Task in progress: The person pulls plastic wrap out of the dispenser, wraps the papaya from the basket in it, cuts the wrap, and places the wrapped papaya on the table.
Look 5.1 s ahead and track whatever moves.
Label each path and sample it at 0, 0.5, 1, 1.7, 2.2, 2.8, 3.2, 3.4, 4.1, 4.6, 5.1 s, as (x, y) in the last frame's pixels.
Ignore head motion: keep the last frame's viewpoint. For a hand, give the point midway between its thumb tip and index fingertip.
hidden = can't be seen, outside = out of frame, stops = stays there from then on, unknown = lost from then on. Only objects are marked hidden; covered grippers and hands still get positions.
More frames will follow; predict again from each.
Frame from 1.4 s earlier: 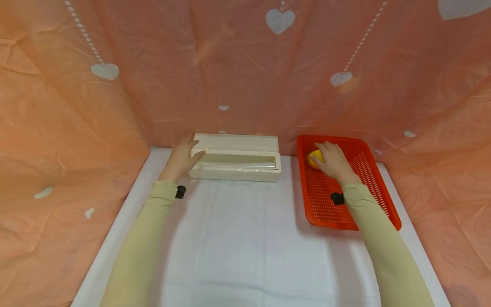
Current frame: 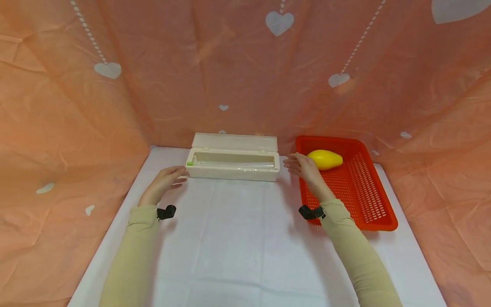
left hand: (182, 169) (184, 175) (188, 177) (192, 174) (195, 172) (196, 171) (194, 164) (194, 158) (194, 150) (194, 154) (192, 156)
right hand: (288, 154) (271, 170) (266, 184) (270, 177) (267, 175) (264, 174) (266, 171) (266, 170) (265, 164) (266, 156) (268, 155)

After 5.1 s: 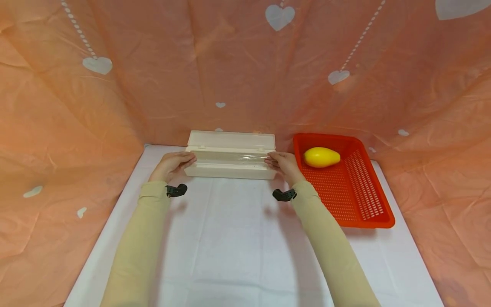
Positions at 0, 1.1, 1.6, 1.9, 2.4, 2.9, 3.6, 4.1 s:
clear plastic wrap sheet: (231, 159) (231, 154) (231, 152) (231, 150) (230, 148) (232, 147) stops
left hand: (189, 155) (186, 148) (186, 145) (186, 143) (184, 141) (186, 137) (186, 133) (186, 130)
right hand: (266, 153) (268, 144) (268, 140) (269, 139) (269, 137) (271, 136) stops

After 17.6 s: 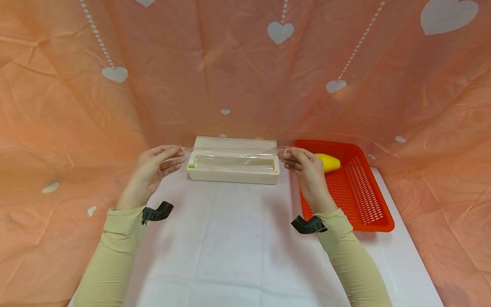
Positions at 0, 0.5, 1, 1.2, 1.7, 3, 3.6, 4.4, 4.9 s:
clear plastic wrap sheet: (234, 157) (233, 185) (231, 205) (229, 209) stops
left hand: (176, 148) (181, 187) (182, 223) (180, 233) (180, 239) stops
right hand: (287, 149) (275, 195) (265, 230) (262, 240) (265, 249) (292, 176) (324, 148) (326, 149) (326, 154)

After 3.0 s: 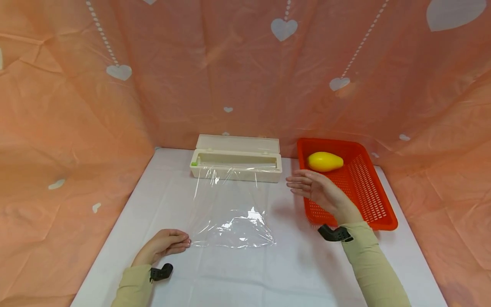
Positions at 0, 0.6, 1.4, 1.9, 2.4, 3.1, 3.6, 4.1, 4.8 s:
yellow papaya: (325, 161) (325, 161) (321, 159) (323, 163) (323, 165) (319, 170) (318, 172) (314, 171) (318, 158)
right hand: (295, 174) (327, 146) (329, 147) (329, 153) (330, 157) (324, 169) (321, 170) (317, 168) (322, 156)

